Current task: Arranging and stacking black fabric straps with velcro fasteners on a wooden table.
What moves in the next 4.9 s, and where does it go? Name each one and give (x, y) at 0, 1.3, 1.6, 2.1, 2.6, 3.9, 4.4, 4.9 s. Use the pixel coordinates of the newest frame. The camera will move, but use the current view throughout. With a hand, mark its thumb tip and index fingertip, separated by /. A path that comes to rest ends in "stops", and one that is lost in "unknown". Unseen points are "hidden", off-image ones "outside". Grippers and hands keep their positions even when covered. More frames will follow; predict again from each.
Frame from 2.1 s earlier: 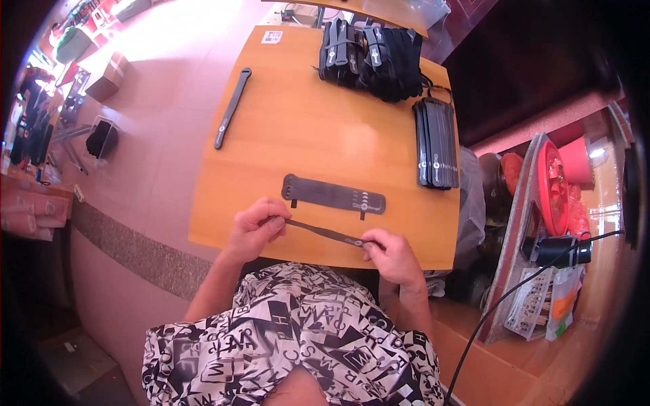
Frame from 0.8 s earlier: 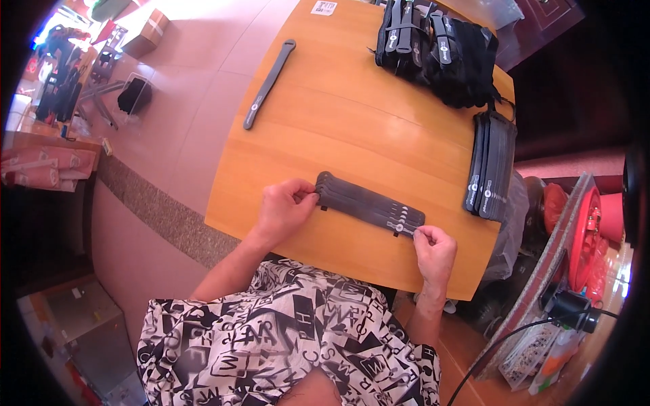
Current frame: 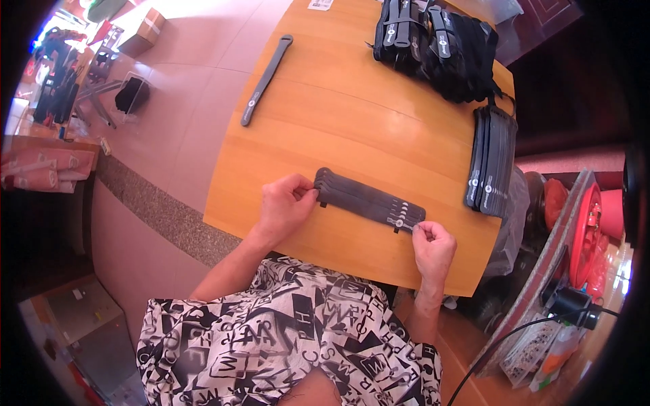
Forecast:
black velcro strap: (266, 79) (266, 79) (266, 79) (266, 79) (266, 79) (271, 83) (257, 205) (327, 275)
left hand: (315, 192)/(312, 189) (312, 189)/(309, 187) (313, 189)/(302, 188) (317, 184)/(307, 166) (359, 201)/(358, 161) (194, 215)/(207, 201) (231, 153)/(251, 138) (318, 264)/(334, 246)
right hand: (419, 227)/(419, 227) (416, 225)/(418, 228) (416, 223)/(422, 226) (424, 225)/(435, 212) (389, 214)/(404, 184) (265, 121)/(271, 102) (313, 249)/(306, 231) (346, 276)/(350, 257)

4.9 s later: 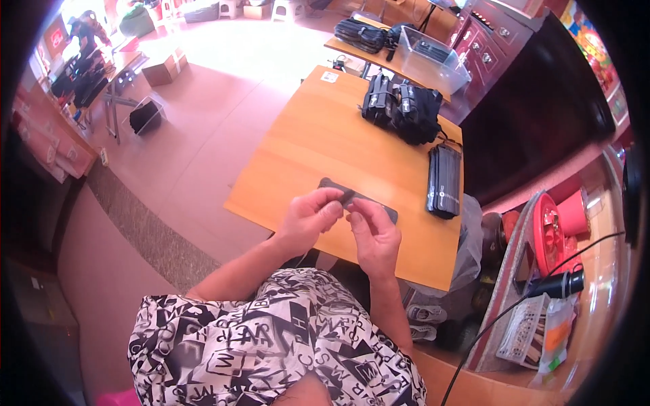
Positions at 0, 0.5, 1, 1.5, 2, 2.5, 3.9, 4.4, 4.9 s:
black velcro strap: (344, 199) (299, 212) (323, 203) (335, 193) (339, 191) (345, 198) (207, 179) (309, 190) (332, 185)
black velcro strap: hidden hidden hidden hidden hidden hidden (400, 164) (405, 170) (398, 149)
left hand: (335, 203)/(344, 197) (269, 164)/(277, 164) (323, 219)/(329, 200) (339, 210)/(341, 201) (339, 215)/(340, 203) (338, 221)/(341, 212) (175, 154)/(181, 151) (316, 180)/(322, 174) (334, 208)/(339, 196)
right hand: (352, 218)/(354, 205) (325, 256)/(328, 230) (338, 211)/(329, 205) (347, 206)/(342, 205) (349, 212)/(343, 213) (346, 220)/(342, 223) (419, 194)/(411, 199) (411, 204)/(413, 215) (341, 204)/(340, 203)

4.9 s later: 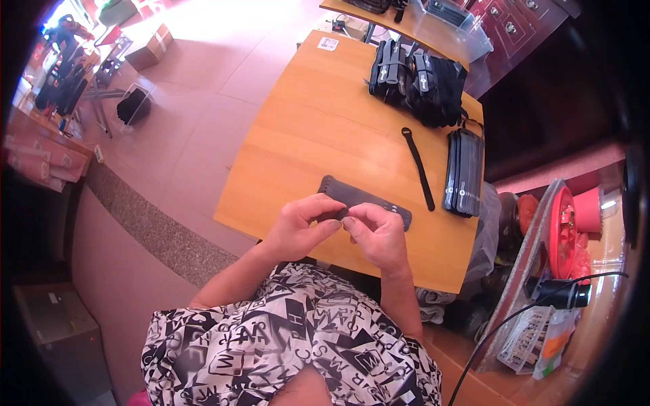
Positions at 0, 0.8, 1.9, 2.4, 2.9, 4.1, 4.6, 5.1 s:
black velcro strap: (333, 215) (339, 223) (337, 224) (184, 162) (233, 201) (341, 215) (349, 225) (356, 237)
black velcro strap: hidden hidden hidden (388, 179) (376, 121) (380, 141) stops
left hand: (337, 226)/(343, 209) (338, 230)/(345, 214) (333, 222)/(337, 220) (146, 161)/(151, 155) (207, 158)/(217, 146) (340, 224)/(345, 210) (339, 231)/(348, 222) (345, 243)/(357, 235)
right hand: (346, 220)/(345, 217) (350, 223)/(344, 223) (341, 224)/(339, 236) (410, 200)/(403, 208) (403, 154)/(396, 164) (348, 218)/(348, 214) (352, 227)/(347, 226) (357, 236)/(353, 241)

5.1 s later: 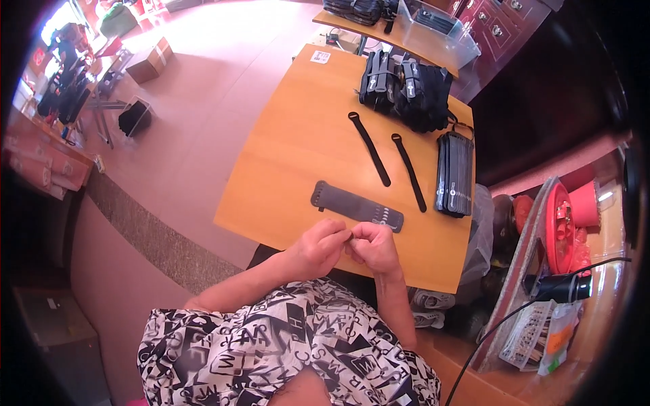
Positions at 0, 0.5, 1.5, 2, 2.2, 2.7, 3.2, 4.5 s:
black velcro strap: (349, 238) (342, 237) (328, 236) (327, 233) (327, 232) (326, 229) hidden (329, 229)
left hand: (339, 243)/(349, 235) (331, 246)/(332, 240) (322, 242)/(324, 237) (325, 242)/(319, 241) (327, 241)/(319, 240) (324, 235)/(317, 236) (327, 235)/(320, 237) (321, 235)/(322, 236)
right hand: (351, 237)/(346, 242) (339, 243)/(337, 246) (331, 241)/(330, 243) (329, 237)/(329, 242) (331, 236)/(328, 242) (330, 232)/(325, 234) (333, 234)/(328, 235) (331, 235)/(332, 242)

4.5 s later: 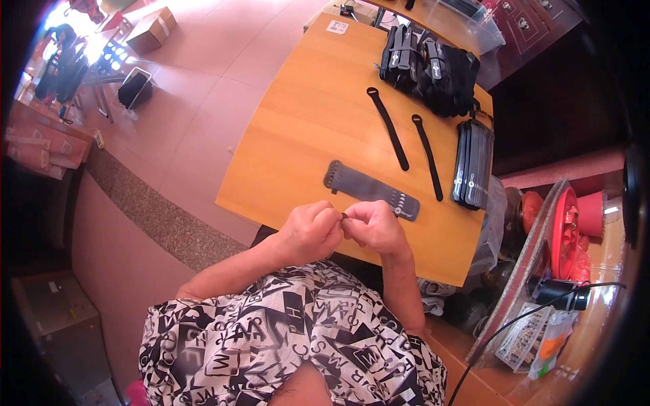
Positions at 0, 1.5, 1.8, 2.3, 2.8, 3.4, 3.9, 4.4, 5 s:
black velcro strap: (343, 216) (379, 201) (479, 300) (405, 259) (397, 231) (352, 212) (353, 224) (364, 230) hidden
black velcro strap: hidden (297, 166) (176, 122) (356, 73) (335, 83) (328, 90) stops
left hand: (334, 222)/(336, 224) (253, 145)/(255, 153) (143, 116)/(147, 119) (339, 106)/(336, 107) (331, 120)/(331, 115) (357, 226)/(366, 216) (359, 235)/(363, 227) (359, 242)/(361, 233) (348, 257)/(348, 246)
right hand: (344, 222)/(345, 230) (419, 229)/(417, 221) (514, 295)/(513, 294) (474, 274)/(467, 275) (464, 248)/(457, 252) (370, 211)/(366, 216) (369, 225)/(363, 230) (367, 228)/(363, 233) (357, 239)/(356, 246)

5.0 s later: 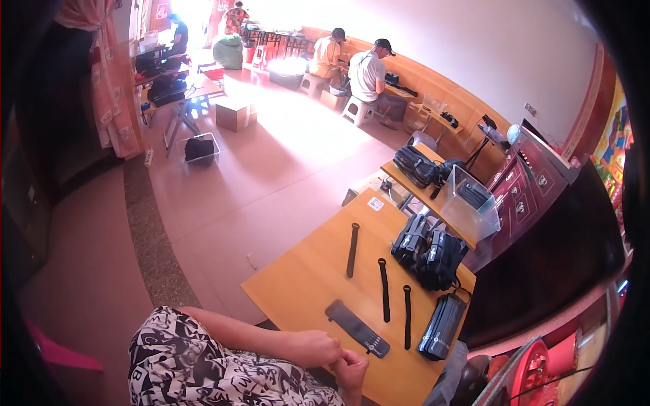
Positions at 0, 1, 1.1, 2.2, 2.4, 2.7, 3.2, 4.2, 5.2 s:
black velcro strap: hidden hidden hidden (393, 361) (399, 364) (389, 353) (384, 356) (349, 337) (350, 337)
black velcro strap: hidden hidden hidden (319, 205) (322, 248) (328, 260) stops
left hand: (326, 362)/(329, 355) (344, 345)/(339, 342) (344, 346)/(338, 342) (306, 236)/(307, 237) (324, 274)/(323, 271) (329, 288)/(329, 281) (342, 353)/(353, 344) (324, 315)/(324, 313) (323, 312)/(321, 310)
right hand: (336, 354)/(333, 359) (345, 339)/(339, 347) (344, 339)/(338, 348) (428, 385)/(416, 390) (425, 385)/(413, 389) (414, 377)/(406, 376) (429, 366)/(416, 364) (381, 359)/(383, 358) (381, 359)/(381, 359)

